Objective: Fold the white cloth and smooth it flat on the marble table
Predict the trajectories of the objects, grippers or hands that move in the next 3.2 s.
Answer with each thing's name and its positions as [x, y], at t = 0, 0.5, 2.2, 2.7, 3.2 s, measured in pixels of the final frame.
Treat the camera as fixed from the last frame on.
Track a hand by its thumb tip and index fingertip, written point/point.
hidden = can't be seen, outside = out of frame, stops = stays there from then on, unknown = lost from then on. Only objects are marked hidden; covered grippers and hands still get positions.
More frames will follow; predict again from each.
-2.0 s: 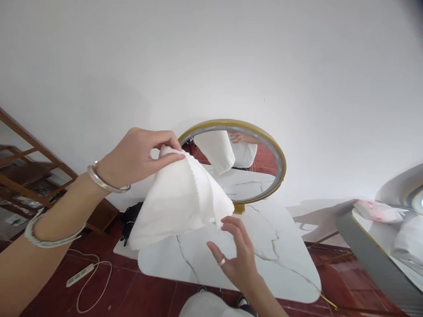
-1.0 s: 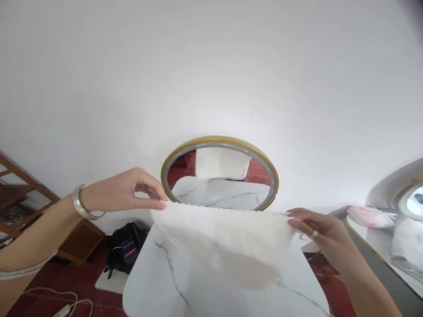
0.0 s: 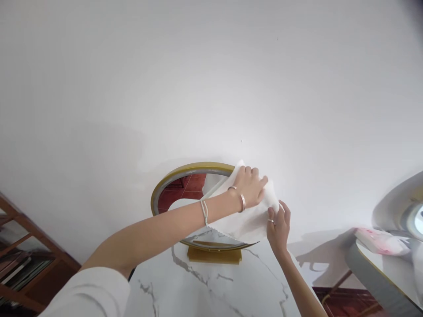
white cloth: [243, 214] [234, 205] hidden [201, 220] [199, 228]
left hand: [261, 188]/[259, 180] [241, 178]/[243, 168] unknown
right hand: [271, 211]/[272, 201] [264, 192]/[262, 186] unknown

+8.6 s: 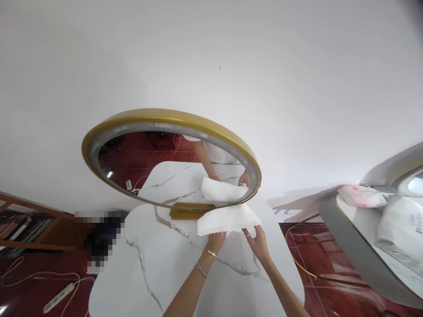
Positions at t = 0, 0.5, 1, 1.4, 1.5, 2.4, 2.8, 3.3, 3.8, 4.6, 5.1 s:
white cloth: [228, 220] [231, 226] [235, 264] outside outside [245, 291] [251, 289] outside outside [245, 266] [247, 240]
right hand: [247, 226]/[248, 226] [262, 230]/[250, 217] [291, 254]/[270, 259] [298, 293]/[289, 280] [293, 301]/[289, 286] [300, 263]/[295, 257] [300, 259]/[293, 247] [398, 309]/[414, 303] [333, 256]/[339, 252] [239, 233]/[237, 220] [242, 208]/[244, 198]

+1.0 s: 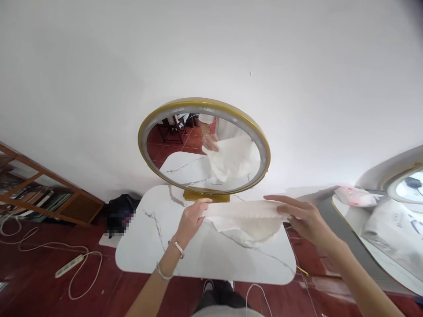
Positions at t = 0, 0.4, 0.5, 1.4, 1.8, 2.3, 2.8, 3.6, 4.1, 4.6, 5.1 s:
white cloth: [246, 220] [228, 257] [224, 255] [251, 243] [256, 243] [276, 241] [271, 269] [247, 241] [249, 223] [259, 235] [256, 217]
left hand: [202, 213]/[208, 211] [192, 220]/[197, 224] [196, 221]/[199, 224] [212, 218]/[209, 220] [209, 221]/[206, 224] [214, 226]/[208, 226] [219, 208]/[225, 216] [237, 210]/[231, 198] [242, 193]/[237, 190] [254, 216]/[254, 203] [252, 198]/[252, 190]
right hand: [290, 213]/[274, 215] [293, 231]/[287, 228] [290, 235]/[286, 233] [295, 225]/[292, 225] [296, 222]/[290, 218] [358, 238]/[370, 238] [321, 220]/[326, 221] [243, 216]/[242, 205] [246, 197]/[249, 189] [263, 224]/[267, 211] [261, 212]/[263, 200]

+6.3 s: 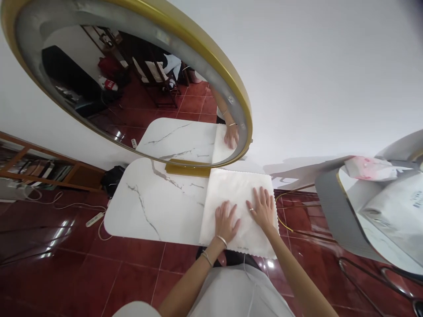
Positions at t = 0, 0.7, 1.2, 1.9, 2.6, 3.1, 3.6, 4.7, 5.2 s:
white cloth: [239, 211] [216, 213] [182, 212] [154, 202] [143, 202] [158, 212] [171, 214] [202, 217] [196, 226]
left hand: [238, 218]/[236, 203] [204, 196]/[200, 184] [182, 216]/[178, 200] [156, 181]/[156, 171] [134, 183]/[130, 175] [152, 204]/[151, 192] [164, 202]/[166, 191] [177, 192]/[180, 185] [175, 199]/[177, 200]
right hand: [248, 202]/[255, 189] [225, 202]/[230, 189] [182, 190]/[184, 177] [160, 183]/[164, 172] [136, 195]/[136, 188] [147, 227]/[147, 210] [161, 224]/[160, 209] [193, 238]/[191, 223] [185, 204]/[179, 193]

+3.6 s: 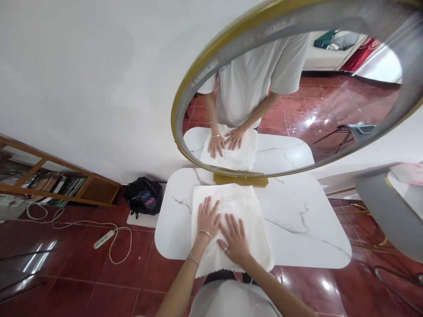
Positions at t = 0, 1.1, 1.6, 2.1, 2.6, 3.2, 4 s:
white cloth: [230, 227] [265, 229] [267, 240] [278, 253] [296, 239] [329, 124] [328, 108]
left hand: [218, 214]/[219, 201] [230, 202]/[231, 195] [236, 210]/[236, 210] [249, 220]/[245, 223] [241, 204]/[233, 210] outside/[399, 36] [415, 16]/[390, 9]
right hand: [219, 239]/[218, 222] [260, 253]/[254, 236] [250, 215]/[242, 203] [300, 224]/[294, 220] [351, 218]/[340, 217] [379, 116]/outside [403, 85]/[411, 63]

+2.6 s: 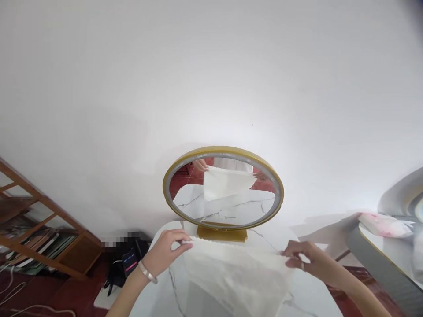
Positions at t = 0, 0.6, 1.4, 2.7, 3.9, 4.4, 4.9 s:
white cloth: [238, 277] [248, 187] [239, 180] [201, 202] [214, 213] [210, 166] [224, 230]
left hand: [194, 240]/[192, 247] [262, 159]/[256, 153] [243, 154]/[243, 148] unknown
right hand: [285, 259]/[285, 262] [272, 183]/[291, 169] [264, 171]/[266, 162] [199, 199]/[198, 204] [222, 213]/[219, 218] [221, 171]/[220, 174] unknown

